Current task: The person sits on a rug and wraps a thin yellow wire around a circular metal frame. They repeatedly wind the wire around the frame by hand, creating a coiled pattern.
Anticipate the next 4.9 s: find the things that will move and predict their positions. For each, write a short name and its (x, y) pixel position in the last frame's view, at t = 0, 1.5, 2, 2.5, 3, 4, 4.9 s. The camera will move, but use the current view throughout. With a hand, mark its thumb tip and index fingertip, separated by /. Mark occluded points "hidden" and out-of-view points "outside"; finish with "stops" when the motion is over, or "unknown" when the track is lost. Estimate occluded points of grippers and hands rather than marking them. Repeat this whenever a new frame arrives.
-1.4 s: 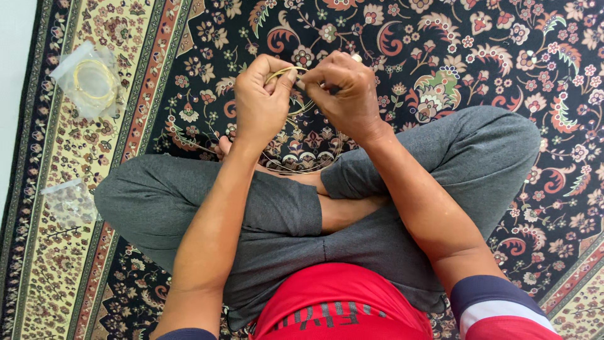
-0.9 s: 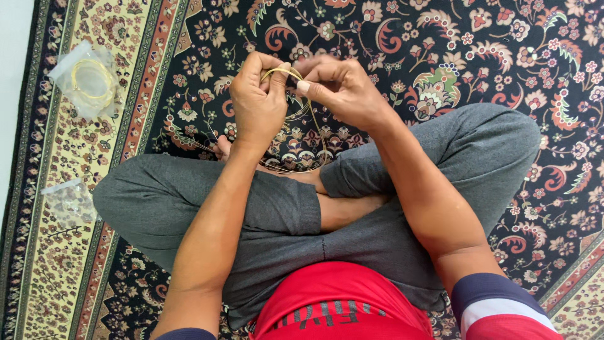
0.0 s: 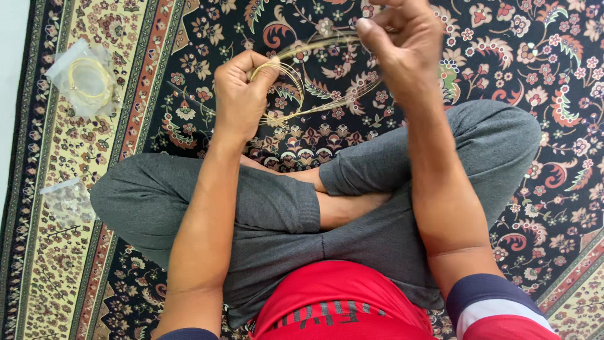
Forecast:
coil of thin golden wire strings: (277, 92) (272, 107) (266, 86) (258, 88) (284, 94) (268, 79) (297, 94)
left hand: (279, 65)/(279, 77) (280, 82)/(284, 98) (262, 55)/(270, 74) (257, 57)/(265, 75) (283, 63)/(292, 84) (236, 54)/(257, 66) (287, 70)/(293, 95)
right hand: (355, 25)/(365, 10) (358, 41)/(392, 56) (376, 39)/(381, 47) (371, 47)/(378, 51) (324, 63)/(325, 43) (283, 82)/(278, 77) (309, 74)/(297, 82)

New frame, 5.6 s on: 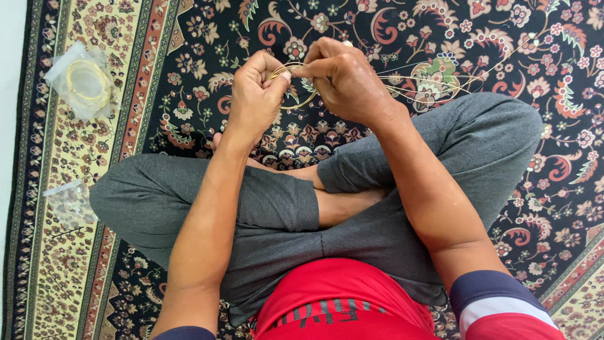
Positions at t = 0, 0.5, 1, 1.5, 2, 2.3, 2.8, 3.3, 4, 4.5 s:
coil of thin golden wire strings: (292, 86) (281, 84) (288, 89) (285, 86) (279, 85) (285, 95) (279, 98) (273, 97) (277, 104) (268, 79)
left hand: (286, 73)/(283, 81) (276, 66)/(273, 75) (281, 70)/(281, 75) (278, 62)/(276, 67) (281, 58)/(281, 73) (284, 67)/(284, 83) (281, 70)/(281, 84) (274, 67)/(273, 84) (281, 77)/(275, 93) (254, 49)/(257, 71)
right hand: (308, 70)/(290, 74) (303, 82)/(292, 71) (289, 85)/(298, 87) (290, 99)/(284, 51) (284, 84)/(284, 49) (301, 58)/(300, 40) (377, 15)/(359, 2) (441, 16)/(448, 30) (306, 70)/(298, 51) (300, 69)/(294, 70)

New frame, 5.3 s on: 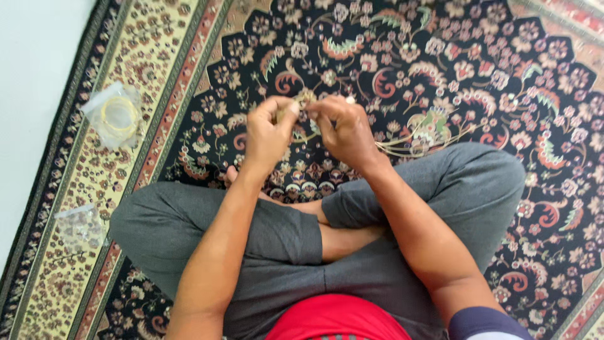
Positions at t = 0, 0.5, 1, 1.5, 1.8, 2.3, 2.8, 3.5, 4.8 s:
coil of thin golden wire strings: (297, 121) (295, 122) (293, 127) (293, 126) (292, 125) (292, 127) (295, 129) (304, 125) (306, 134)
left hand: (295, 106)/(298, 108) (294, 107)/(296, 109) (293, 109)/(296, 109) (292, 109)/(296, 110) (292, 108)/(295, 108) (296, 111)/(300, 109) (296, 111)/(300, 110) (289, 100)/(313, 115) (298, 109)/(307, 126)
right hand: (314, 112)/(304, 111) (313, 111)/(315, 100) (307, 126)/(300, 122) (326, 95)/(329, 89) (355, 84)/(345, 82) (384, 93)/(372, 87) (314, 114)/(312, 109) (319, 107)/(317, 108) (309, 115)/(312, 115)

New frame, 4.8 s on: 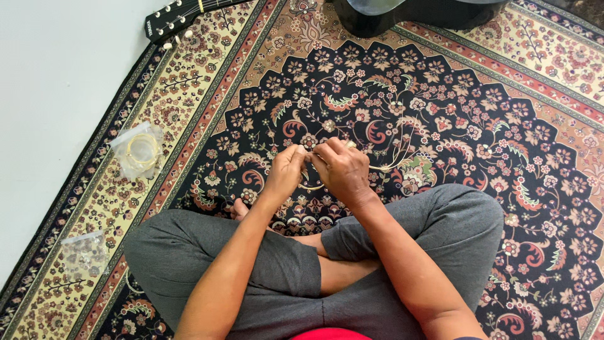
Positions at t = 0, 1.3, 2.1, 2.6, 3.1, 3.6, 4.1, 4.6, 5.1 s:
coil of thin golden wire strings: (309, 170) (300, 155) (300, 161) (301, 163) (302, 164) (301, 162) (302, 159) (305, 162) (308, 168)
left hand: (302, 149)/(310, 164) (276, 139)/(287, 147) (299, 151)/(301, 151) (299, 151)/(300, 152) (301, 152)/(303, 150) (298, 151)/(300, 149) (300, 150)/(301, 146) (307, 157)/(306, 153) (308, 162)/(308, 157)
right hand: (312, 154)/(315, 153) (314, 158)/(302, 152) (315, 157)/(307, 156) (313, 159)/(312, 157) (309, 163)/(310, 166) (306, 165)/(304, 151) (305, 168)/(311, 140) (311, 174)/(311, 153) (312, 177)/(313, 164)

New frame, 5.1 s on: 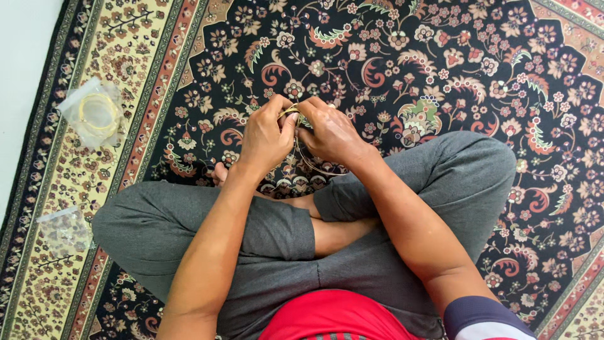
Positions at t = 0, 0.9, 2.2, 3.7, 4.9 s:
coil of thin golden wire strings: (293, 123) (281, 116) (281, 133) (287, 121) (283, 122)
left hand: (294, 116)/(293, 110) (281, 100)/(287, 103) (287, 110)/(290, 111) (286, 108)/(288, 104) (284, 103)/(285, 102)
right hand: (299, 132)/(300, 117) (286, 125)/(285, 100) (313, 105)/(308, 81) (302, 109)/(289, 108) (294, 107)/(295, 90)

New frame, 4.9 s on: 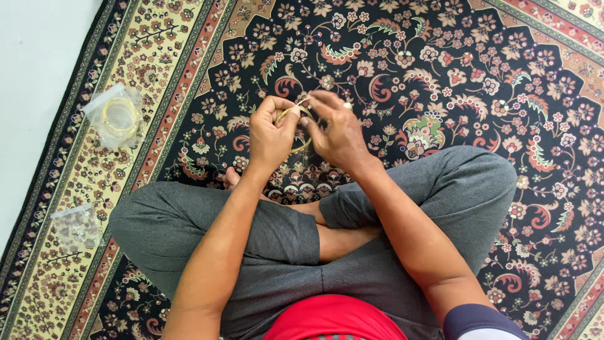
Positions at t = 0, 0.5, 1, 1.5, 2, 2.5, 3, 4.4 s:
coil of thin golden wire strings: (293, 129) (290, 128) (296, 135) (286, 118) (295, 119) (301, 131) (297, 127) (296, 131)
left hand: (296, 112)/(296, 111) (291, 106)/(290, 115) (301, 118)/(302, 118) (281, 104)/(281, 107) (281, 101)/(285, 106) (298, 112)/(300, 121) (283, 103)/(285, 114) (295, 122)/(296, 123)
right hand: (305, 116)/(306, 100) (356, 85)/(362, 72) (319, 118)/(315, 118) (306, 117)/(300, 114) (310, 116)/(302, 109) (315, 124)/(302, 126) (313, 124)/(304, 124) (313, 128)/(300, 129)

